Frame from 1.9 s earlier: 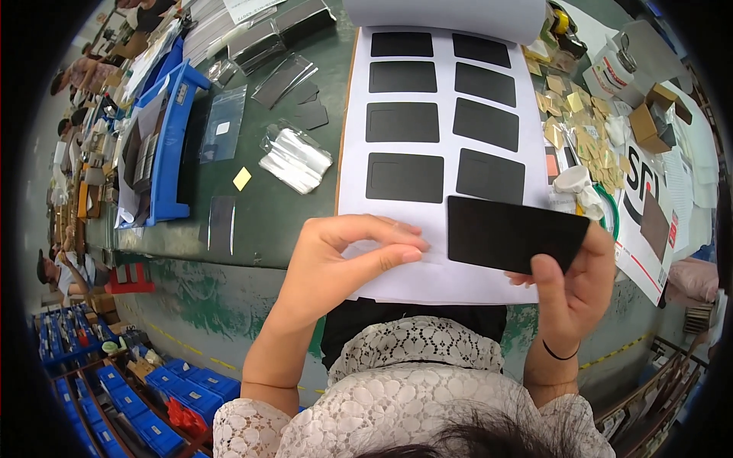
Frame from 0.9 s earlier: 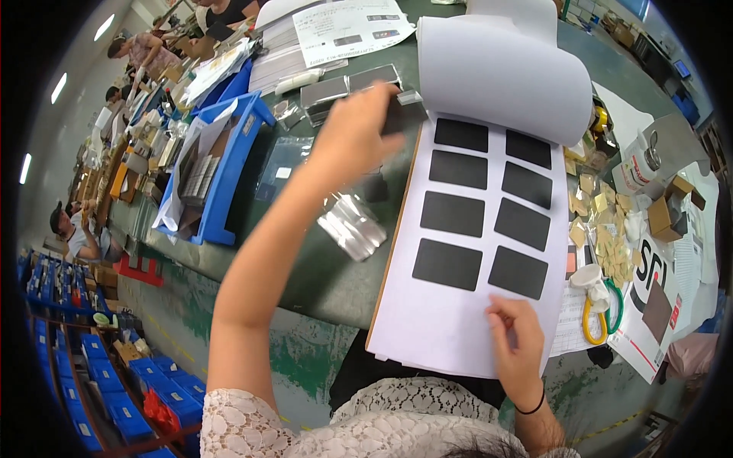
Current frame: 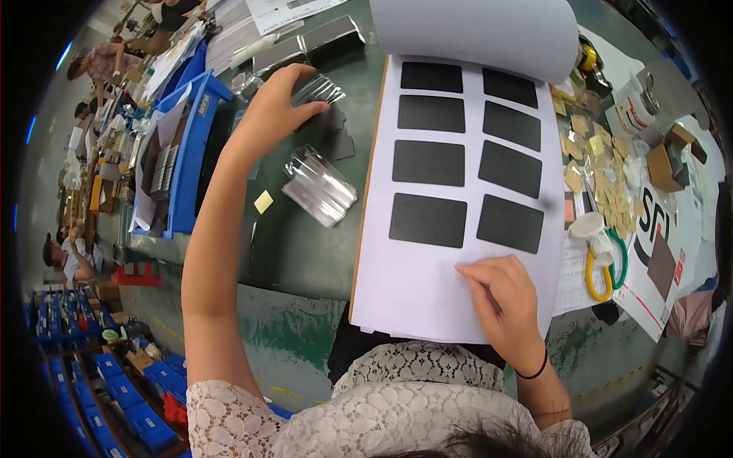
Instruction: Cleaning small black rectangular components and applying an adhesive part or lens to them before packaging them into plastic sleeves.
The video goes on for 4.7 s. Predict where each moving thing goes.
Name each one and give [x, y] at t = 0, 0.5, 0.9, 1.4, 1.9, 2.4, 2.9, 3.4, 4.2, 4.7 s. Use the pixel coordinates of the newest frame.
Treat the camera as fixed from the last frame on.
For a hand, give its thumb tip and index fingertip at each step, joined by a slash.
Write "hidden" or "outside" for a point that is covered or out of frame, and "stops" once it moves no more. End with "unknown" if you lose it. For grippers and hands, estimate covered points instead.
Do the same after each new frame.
black rectangular card: [427, 220] [434, 221] [453, 249] [457, 283] [477, 300] [491, 328] [439, 297] stops
small black adhesive square: [339, 145] [339, 145] [339, 145] [339, 145] [339, 145] [339, 145] [339, 145] [338, 147] [348, 177] [346, 173]
left hand: [323, 106]/[314, 73] [407, 241]/[423, 199] [414, 248]/[421, 236] [423, 262]/[427, 278] [461, 306]/[453, 288] [408, 260]/[417, 275] [300, 146]/[290, 135] [346, 155]/[336, 131] [352, 185]/[352, 162] [350, 181]/[348, 159]
right hand: [474, 280]/[465, 267] [477, 281]/[472, 267] [487, 266]/[499, 221] [537, 259]/[525, 263] [465, 345]/[489, 264] [462, 359]/[503, 286] [455, 305]/[455, 272] stops

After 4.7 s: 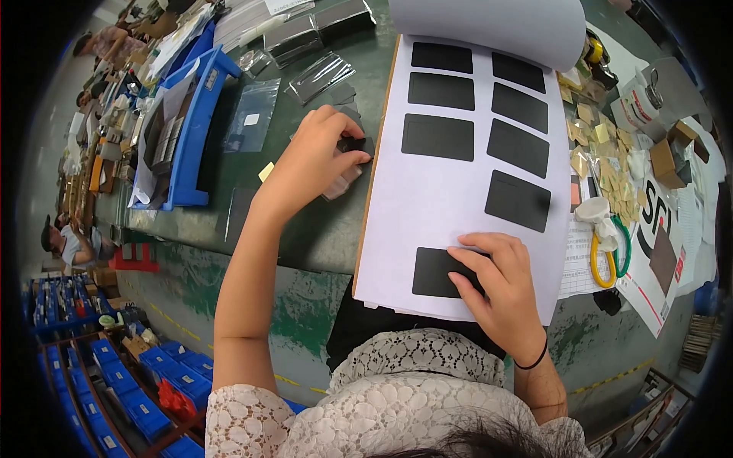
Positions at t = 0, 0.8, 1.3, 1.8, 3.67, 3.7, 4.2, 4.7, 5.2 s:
black rectangular card: [443, 273] [455, 259] [455, 259] [455, 259] [445, 273] [445, 273] [446, 273] [446, 274] [452, 272]
small black adhesive square: [353, 145] [457, 265] [466, 294] [461, 297] [471, 275] stops
left hand: [355, 155]/[354, 134] [455, 279]/[463, 241] [447, 319]/[470, 276] [440, 324]/[464, 282] unknown
right hand: [460, 278]/[459, 253] [464, 276]/[477, 270] [476, 290]/[488, 277] [478, 294]/[489, 281] [488, 297]/[493, 270] [488, 297]/[493, 270] [488, 297]/[489, 268] [488, 298]/[486, 266] [489, 303]/[489, 266]

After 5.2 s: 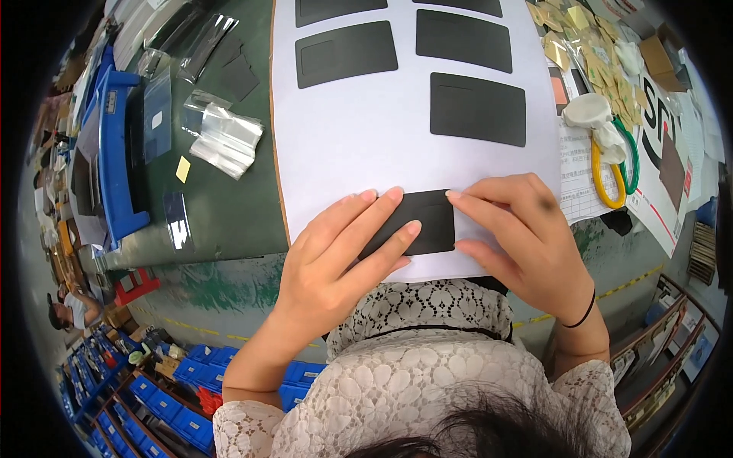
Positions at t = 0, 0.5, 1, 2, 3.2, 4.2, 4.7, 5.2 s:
black rectangular card: [412, 218] [410, 219] [410, 213] [397, 233] [382, 206] [380, 181] [463, 222] [452, 197]
white cleaning cloth: [593, 119] [593, 119] [593, 119] hidden [443, 215] [569, 146] [596, 129] [596, 129]
left hand: [395, 260]/[411, 226] [392, 259]/[405, 226] [390, 254]/[406, 224] [393, 266]/[387, 204] [396, 243]/[371, 160] [380, 228]/[357, 139] [448, 263]/[453, 161] [192, 113]/[182, 107]
right hand: [468, 249]/[456, 204] [477, 252]/[455, 210] [491, 253]/[448, 229] unknown

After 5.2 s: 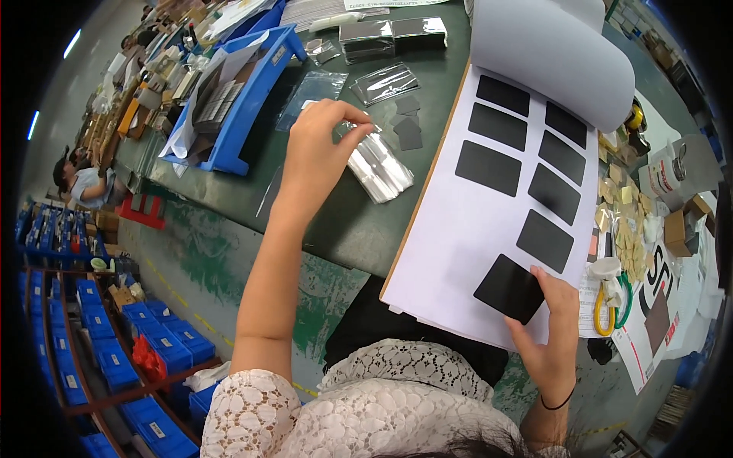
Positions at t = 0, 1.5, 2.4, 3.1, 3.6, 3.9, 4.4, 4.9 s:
black rectangular card: [510, 289] [527, 279] [469, 284] hidden hidden hidden hidden hidden
black rectangular card: [488, 168] [488, 168] [488, 168] [488, 168] [498, 152] [515, 264] [492, 304] [469, 290]
clear plastic sleeve: [361, 143] [502, 272] [469, 284] hidden hidden hidden hidden hidden
left hand: [365, 129]/[361, 119] [471, 294]/[493, 249] [473, 270]/[477, 263] [478, 159]/[482, 125] [473, 126]/[466, 144] [492, 225]/[483, 252] [430, 192]/[427, 190] [408, 141]/[396, 121]
right hand: [514, 320]/[540, 270] [550, 297]/[564, 270] [498, 312]/[501, 262] [516, 298]/[523, 270] [516, 296]/[522, 273] [509, 315]/[541, 246] [480, 333]/[502, 277] [468, 315]/[479, 277]

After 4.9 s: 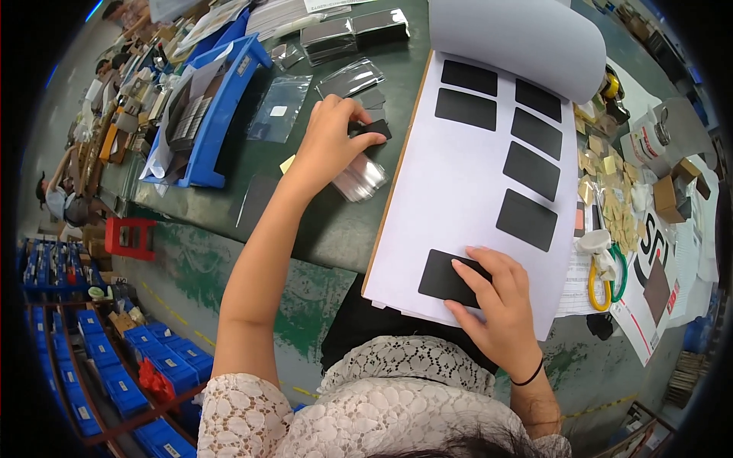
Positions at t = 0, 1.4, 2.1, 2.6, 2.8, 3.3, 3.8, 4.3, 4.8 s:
black rectangular card: [451, 278] [466, 277] [466, 277] [466, 277] [466, 277] [466, 277] [466, 277] [466, 277] [457, 279]
small black adhesive square: [377, 131] [475, 270] [472, 268] [468, 282] [472, 292] [472, 296] [469, 292] [470, 264] [477, 285]
left hand: [377, 135]/[364, 117] [460, 258]/[465, 249] [466, 288]/[487, 249] [455, 304]/[477, 264] [453, 314]/[478, 275] [453, 315]/[483, 281] [452, 308]/[479, 270] [455, 285]/[483, 238] [454, 301]/[487, 228]
right hand: [456, 303]/[462, 264] [476, 280]/[471, 285] [491, 262]/[480, 277] [494, 281]/[500, 271] [490, 288]/[499, 275] [488, 291]/[499, 280] [485, 293]/[503, 287] [630, 233]/[634, 227] [489, 311]/[504, 273]

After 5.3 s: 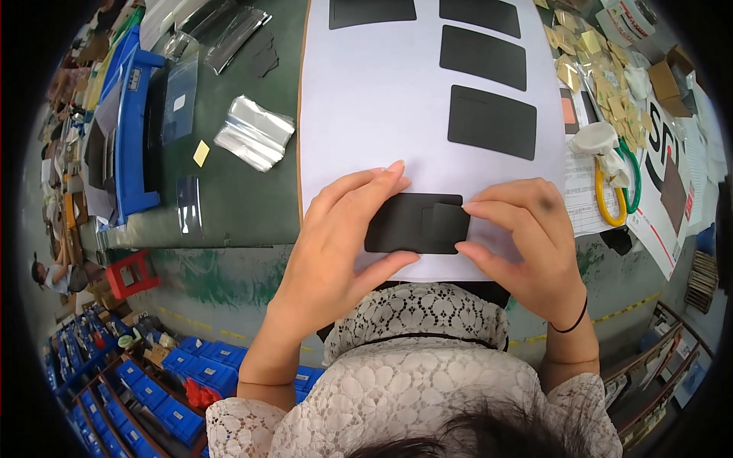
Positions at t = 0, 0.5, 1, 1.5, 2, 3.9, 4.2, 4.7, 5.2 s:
black rectangular card: [412, 223] [410, 223] [411, 223] [412, 223] [412, 224] [415, 221] [408, 220] [405, 224] [390, 193]
white cleaning cloth: [599, 147] [599, 147] [599, 147] [599, 147] [599, 147] [599, 147] [593, 141] [664, 58] hidden
right hand: [471, 246]/[478, 210] [464, 247]/[461, 212] [464, 245]/[468, 211] [465, 246]/[468, 211] [463, 246]/[467, 211] [461, 281]/[449, 239] [573, 177]/[596, 151] unknown

